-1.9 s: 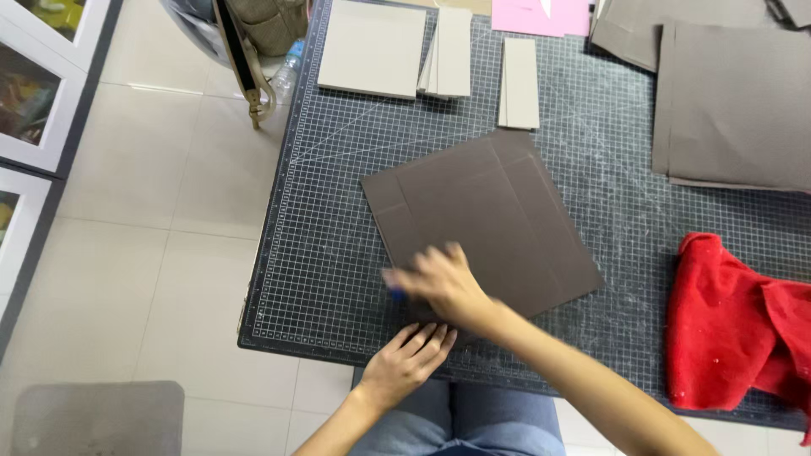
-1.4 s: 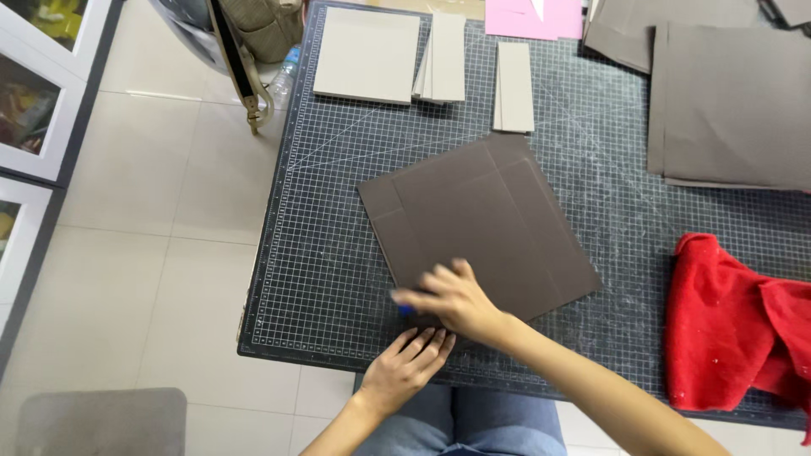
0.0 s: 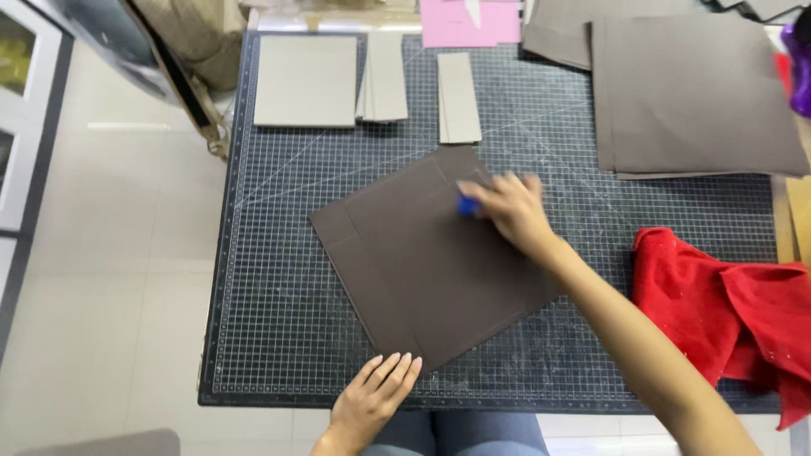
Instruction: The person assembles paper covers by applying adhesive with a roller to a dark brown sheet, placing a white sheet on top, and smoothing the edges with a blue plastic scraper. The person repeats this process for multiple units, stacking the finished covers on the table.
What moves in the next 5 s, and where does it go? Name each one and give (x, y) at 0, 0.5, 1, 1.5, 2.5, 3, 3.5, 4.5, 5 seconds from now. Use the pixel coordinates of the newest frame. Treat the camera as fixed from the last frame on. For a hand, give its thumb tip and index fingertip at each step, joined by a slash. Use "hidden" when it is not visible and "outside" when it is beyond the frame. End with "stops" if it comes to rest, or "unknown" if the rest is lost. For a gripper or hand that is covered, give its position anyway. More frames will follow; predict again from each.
dark brown cover sheet: (433, 260) (441, 266) (500, 286) (503, 296) (497, 287) (489, 294) (488, 294) stops
blue plastic scraper: (468, 205) (453, 163) (452, 250) (443, 279) (445, 329) (549, 282) (558, 243) (473, 269) (535, 316)
left hand: (400, 386)/(418, 359) (369, 207)/(349, 183) (413, 293)/(388, 283) (415, 299)/(391, 289) (413, 295)/(390, 287) (411, 296)/(389, 288) (409, 299)/(387, 292) (410, 335)/(397, 260) (420, 376)/(403, 287)
right hand: (487, 205)/(467, 185) (459, 169)/(450, 150) (463, 259)/(456, 238) (448, 286)/(445, 267) (459, 315)/(449, 299) (552, 295)/(554, 278) (552, 260)/(557, 241) (478, 278)/(478, 260) (536, 302)/(569, 293)

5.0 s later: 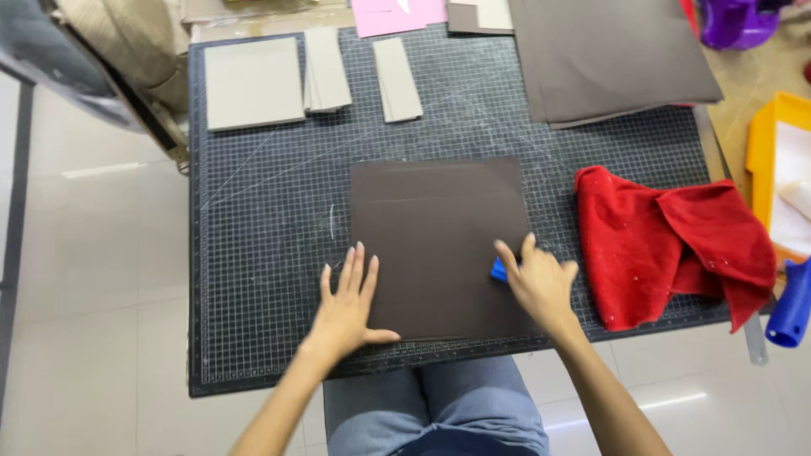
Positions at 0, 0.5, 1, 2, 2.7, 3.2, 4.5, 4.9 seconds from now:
dark brown cover sheet: (444, 250) (415, 241) (422, 251) (408, 261) (404, 262) (445, 57) outside outside
blue plastic scraper: (501, 270) (370, 268) (361, 167) (498, 177) (581, 255) (574, 266) (574, 262) (574, 256)
left hand: (397, 337)/(369, 257) (447, 377)/(425, 312) (389, 378)/(405, 324) (394, 342)/(383, 303) (349, 235)/(337, 222) (402, 24)/(404, 14) (563, 123)/(574, 90) (565, 104)/(561, 107)
right hand: (497, 255)/(529, 244) (378, 255)/(368, 219) (366, 175)/(347, 155) (499, 190)/(507, 162) (592, 255)/(613, 231) (587, 257)/(611, 235) (591, 250)/(617, 229) (592, 247)/(616, 227)

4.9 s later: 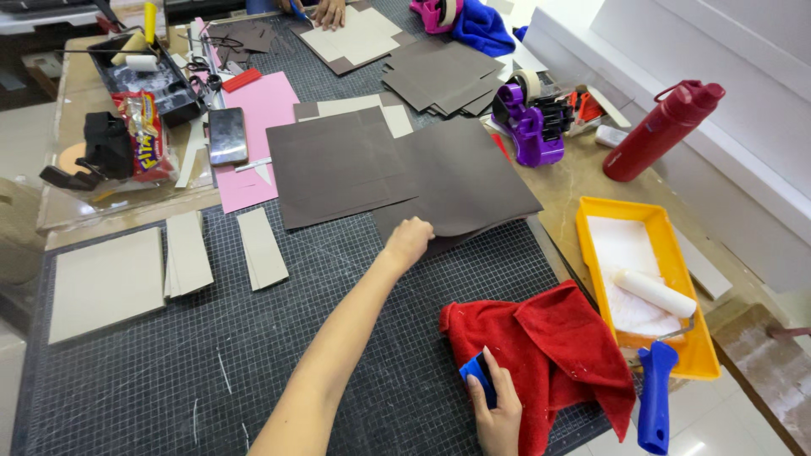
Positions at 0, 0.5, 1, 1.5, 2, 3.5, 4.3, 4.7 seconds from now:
blue plastic scraper: (478, 377) (474, 366) (466, 370) (458, 371) (465, 382) stops
dark brown cover sheet: (463, 180) (470, 163) (310, 432) outside (300, 446) stops
square white board: (108, 282) (108, 282) (108, 282) (108, 282) (108, 282) (62, 304) (35, 316) (122, 390)
left hand: (423, 237)/(422, 239) (419, 216)/(418, 209) outside outside (36, 381)/(1, 379) (28, 382)/outside (12, 386)/outside outside
right hand: (471, 379)/(486, 352) (468, 374)/(482, 346) (451, 393)/(469, 361) (431, 404)/(445, 374) (107, 363)/(115, 328) (84, 325)/(132, 290) (117, 303)/(144, 285) (221, 379)/(228, 360)

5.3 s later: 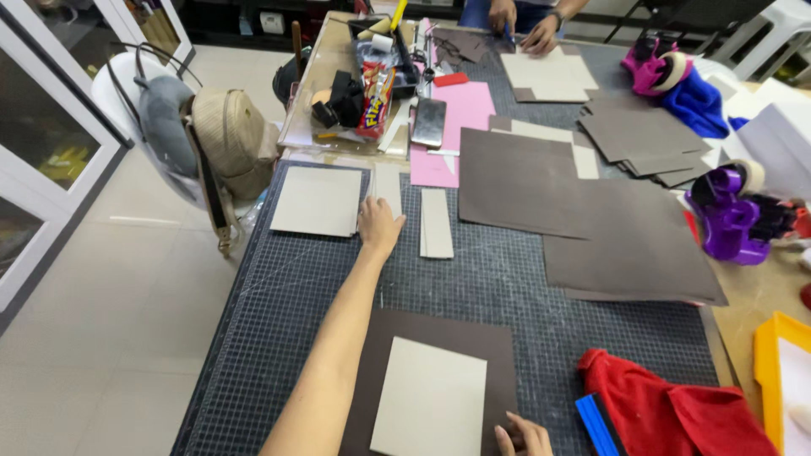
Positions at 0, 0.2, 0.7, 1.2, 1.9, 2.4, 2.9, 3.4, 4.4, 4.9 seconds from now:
dark brown cover sheet: (428, 389) (428, 389) (428, 389) (428, 389) (428, 389) (428, 389) (428, 389) (428, 389) (440, 389) (450, 387)
narrow white board strip: (387, 186) (388, 185) (387, 171) (441, 326) (370, 390) (367, 388) (369, 386) (376, 373) stops
narrow white board strip: hidden hidden (392, 169) (463, 333) (517, 448) (494, 425) (489, 417) (492, 391) stops
left hand: (405, 217)/(383, 203) (405, 216)/(379, 206) (392, 196)/(372, 184) (417, 373)/(407, 346) (375, 424)/(360, 389) (382, 444)/(374, 403) (381, 442)/(385, 403) (377, 435)/(364, 388) (348, 406)/(347, 382) outside/(352, 392)
right hand: (496, 416)/(512, 403) (506, 414)/(513, 407) (516, 417)/(519, 409) (438, 353)/(444, 319) (527, 420)/(537, 400) (486, 408)/(520, 384) (487, 409)/(523, 383) (521, 406)/(542, 392) (536, 407)/(531, 391) outside/(558, 421)

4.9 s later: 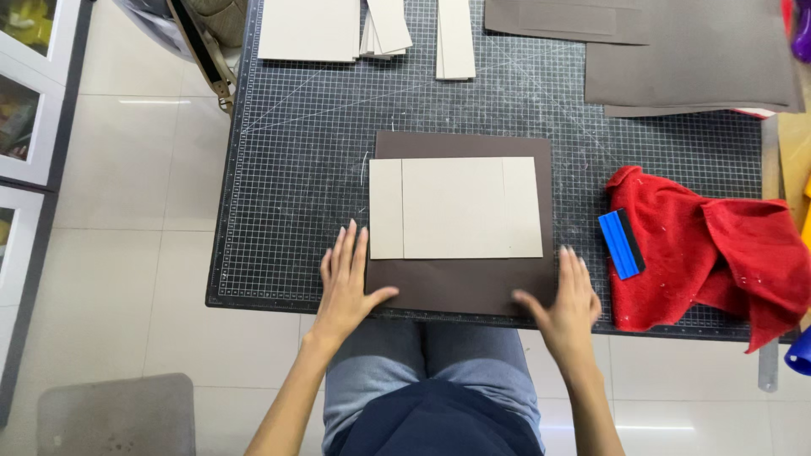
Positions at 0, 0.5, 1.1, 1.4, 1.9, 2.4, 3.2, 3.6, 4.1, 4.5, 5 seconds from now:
dark brown cover sheet: (460, 224) (456, 212) stops
narrow white board strip: (387, 209) (387, 209) (381, 192) (387, 194) (389, 193) (387, 193) (387, 196) stops
narrow white board strip: (522, 206) (522, 206) (516, 191) (519, 198) (523, 198) (563, 221) (442, 266) (445, 267) (447, 268) stops
left hand: (394, 287)/(359, 231) (389, 277)/(355, 221) (406, 243)/(387, 203) (405, 246)/(395, 210) (405, 246)/(402, 217) (403, 248)/(406, 221) (401, 252)/(407, 222) (404, 258)/(407, 222) (404, 257)/(406, 222) (405, 261)/(401, 221) (407, 265)/(389, 216)
right hand: (521, 290)/(570, 252) (515, 290)/(574, 253) (491, 219)/(540, 201) (496, 228)/(543, 210) (519, 221)/(544, 204) (575, 265)/(576, 255) (483, 295)/(462, 277) (486, 294)/(464, 278) (492, 246)/(514, 208) stops

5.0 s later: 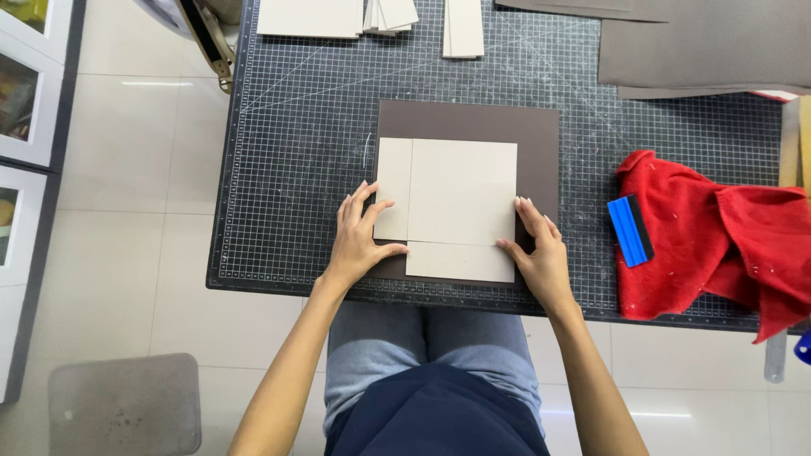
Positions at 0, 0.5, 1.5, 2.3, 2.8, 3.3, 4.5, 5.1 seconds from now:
narrow white board strip: (460, 261) (459, 261) (453, 257) (537, 185) (531, 186) stops
left hand: (411, 254)/(392, 203) (410, 252)/(392, 205) (407, 236)/(408, 215) (406, 238)/(405, 213) (409, 237)/(406, 213) stops
right hand: (498, 242)/(523, 200) (498, 242)/(521, 200) (468, 270)/(464, 238) (513, 184)/(552, 159) (509, 184)/(541, 164) (512, 186)/(539, 168) (509, 222)/(525, 206) (510, 224)/(527, 207)

